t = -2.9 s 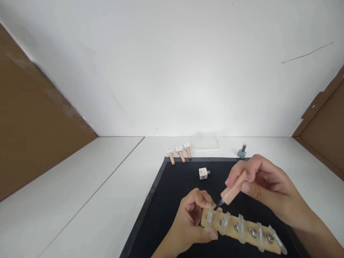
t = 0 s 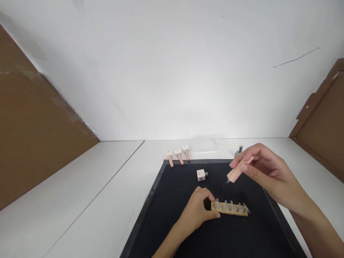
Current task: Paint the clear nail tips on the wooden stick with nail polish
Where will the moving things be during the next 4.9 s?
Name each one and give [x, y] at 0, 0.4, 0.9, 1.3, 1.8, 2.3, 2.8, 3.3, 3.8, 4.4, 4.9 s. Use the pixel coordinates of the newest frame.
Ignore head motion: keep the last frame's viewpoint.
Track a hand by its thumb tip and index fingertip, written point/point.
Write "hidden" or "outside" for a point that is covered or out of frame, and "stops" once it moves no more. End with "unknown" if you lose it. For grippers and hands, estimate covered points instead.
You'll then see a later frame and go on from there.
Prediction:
wooden stick with clear nail tips: [230, 209] [227, 210] [227, 210] [227, 210] [227, 201] [228, 207] [220, 209] [219, 193] [226, 196] [218, 203] [210, 209]
pink nail polish brush cap: [239, 171] [249, 172] [252, 183] [257, 186] [249, 177] [241, 186] [242, 177] [245, 167] [234, 173] [234, 173] [225, 188]
left hand: [221, 216]/[214, 205] [200, 212]/[206, 201] [197, 212]/[205, 199] [213, 223]/[212, 207] [224, 205]/[214, 195] [216, 208]/[210, 196] [207, 187]/[213, 183] [205, 187]/[205, 177] [220, 201]/[215, 192] [212, 196]/[212, 202] [207, 204]/[204, 216]
right hand: [240, 162]/[243, 166] [252, 165]/[256, 170] [253, 170]/[256, 169] [257, 171]/[261, 172] [256, 169]/[255, 163] [249, 181]/[251, 171] [247, 170]/[252, 164] [246, 161]/[250, 165] [235, 168]/[240, 173] [239, 166]/[243, 169] [232, 185]/[238, 171]

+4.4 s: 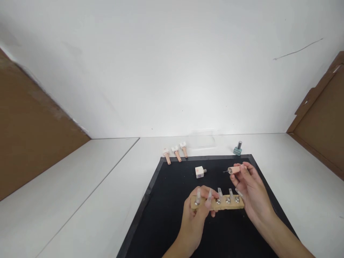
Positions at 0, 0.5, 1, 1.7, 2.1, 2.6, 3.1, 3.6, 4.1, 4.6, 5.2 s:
wooden stick with clear nail tips: [218, 203] [210, 210] [208, 211] [208, 211] [209, 211] [209, 212] [207, 210] [210, 213] [208, 208] [215, 217] [214, 214]
pink nail polish brush cap: [235, 170] [228, 189] [216, 193] [220, 184] [215, 190] [217, 186] [216, 195] [219, 185] [224, 191] [221, 194] [221, 195]
left hand: [213, 196]/[212, 202] [207, 206]/[204, 218] [207, 207]/[202, 220] [208, 210]/[202, 217] [208, 209]/[202, 219] [209, 213]/[202, 220] [212, 208]/[206, 217] [214, 214]/[208, 219] [209, 215]/[206, 219] [205, 210]/[202, 220] [205, 201]/[201, 217]
right hand: [240, 163]/[244, 166] [236, 185]/[244, 169] [225, 189]/[224, 174] [229, 185]/[229, 173] [224, 191]/[219, 182] [227, 188]/[223, 181] [226, 198]/[219, 194] [229, 187]/[223, 189] [217, 186]/[220, 178] [209, 189]/[226, 186] [211, 194]/[230, 195]

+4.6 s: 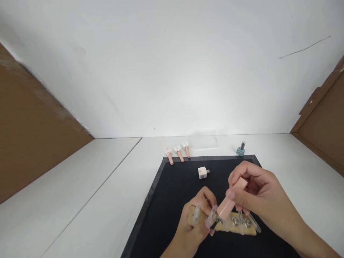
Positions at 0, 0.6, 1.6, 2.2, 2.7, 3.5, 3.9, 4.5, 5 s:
wooden stick with clear nail tips: [222, 221] [221, 218] [221, 217] [220, 219] [220, 220] [219, 208] stops
pink nail polish brush cap: [231, 199] [230, 200] [230, 198] [231, 196] [231, 195] [241, 204] [236, 199] [236, 197] [235, 196]
left hand: [213, 214]/[210, 224] [212, 205]/[208, 220] [213, 208]/[205, 219] [212, 220]/[206, 223] [212, 219]/[204, 224] [219, 217]/[221, 222] stops
right hand: [219, 194]/[235, 191] [219, 199]/[240, 200] [223, 193]/[240, 202] [226, 186]/[239, 198] [225, 186]/[239, 197] [228, 190]/[249, 209] [225, 187]/[249, 207] [228, 183]/[251, 205] [227, 181]/[249, 204]

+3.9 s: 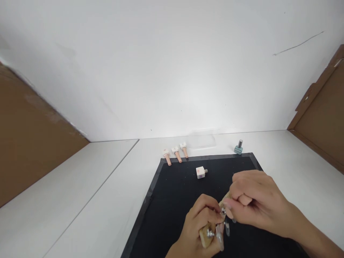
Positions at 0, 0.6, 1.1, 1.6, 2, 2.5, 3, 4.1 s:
wooden stick with clear nail tips: [221, 213] [220, 215] [221, 216] [220, 215] [216, 221] [218, 229] [219, 230] [230, 220]
pink nail polish brush cap: [238, 205] [238, 203] [236, 202] [236, 207] [239, 214] [237, 201] [235, 201] [239, 177]
left hand: [220, 224]/[221, 231] [217, 222]/[220, 231] [219, 223]/[223, 232] [225, 226]/[221, 236] [222, 229]/[214, 233] [220, 236]/[213, 237] [220, 238]/[213, 239] [224, 222]/[226, 208]
right hand: [226, 192]/[253, 214] [228, 188]/[254, 212] [227, 185]/[253, 211] [223, 191]/[248, 214] [224, 194]/[251, 220] [231, 181]/[247, 206] [227, 183]/[244, 205] [242, 168]/[243, 179]

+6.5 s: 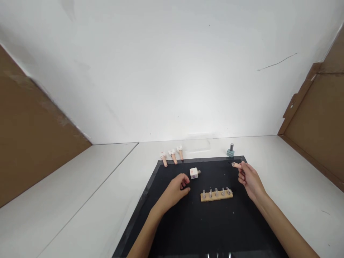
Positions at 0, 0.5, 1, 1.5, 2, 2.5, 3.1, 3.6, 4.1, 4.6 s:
pink nail polish brush cap: [237, 166] [228, 170] [224, 177] [216, 184] [216, 184] [221, 181] [228, 178] [223, 183] [221, 188] [219, 190]
white square nail polish bottle: [194, 173] [195, 173] [202, 179] [203, 183] [201, 184] [201, 184] [192, 181] [197, 185] [202, 188] [202, 188]
left hand: [190, 187]/[190, 183] [195, 176]/[194, 171] [204, 182]/[202, 175] [204, 183]/[205, 177] [201, 188]/[200, 180] [202, 190]/[200, 180] [192, 184]/[193, 175] [196, 187]/[199, 176] [200, 189]/[204, 179] [199, 189]/[204, 180]
right hand: [238, 159]/[241, 168] [226, 169]/[228, 169] [225, 177]/[222, 177] [222, 184]/[214, 186] [219, 184]/[213, 184] [223, 179]/[218, 180] [232, 178]/[226, 177] [229, 182]/[222, 187] [231, 187]/[219, 195] [229, 188]/[218, 200]

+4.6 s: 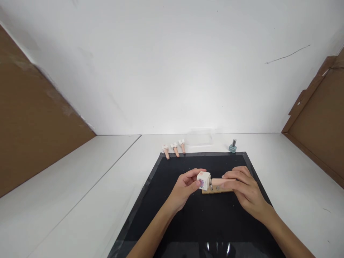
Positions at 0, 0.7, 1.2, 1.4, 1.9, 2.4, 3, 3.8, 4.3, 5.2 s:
pink nail polish brush cap: [222, 182] [223, 180] [222, 182] [223, 182] [224, 181] [227, 175] [239, 174] [233, 176] [230, 179] [218, 183]
white square nail polish bottle: [204, 181] [203, 181] [205, 182] [206, 182] [207, 182] [204, 177] [197, 170] [198, 177] [200, 178] [202, 178]
left hand: [202, 180]/[207, 172] [201, 185]/[205, 173] [204, 183]/[208, 175] [206, 189]/[209, 176] [208, 191]/[209, 175] [204, 184]/[204, 171] [197, 172]/[197, 163] [195, 181]/[199, 169] [197, 180]/[202, 168] [200, 181]/[202, 172]
right hand: [233, 181]/[221, 191] [225, 177]/[221, 180] [230, 179]/[220, 185] [230, 179]/[221, 184] [227, 178]/[221, 182] [232, 173]/[225, 175] [246, 169]/[236, 175] [237, 174]/[231, 174] [234, 178]/[229, 179] [227, 185]/[220, 184]

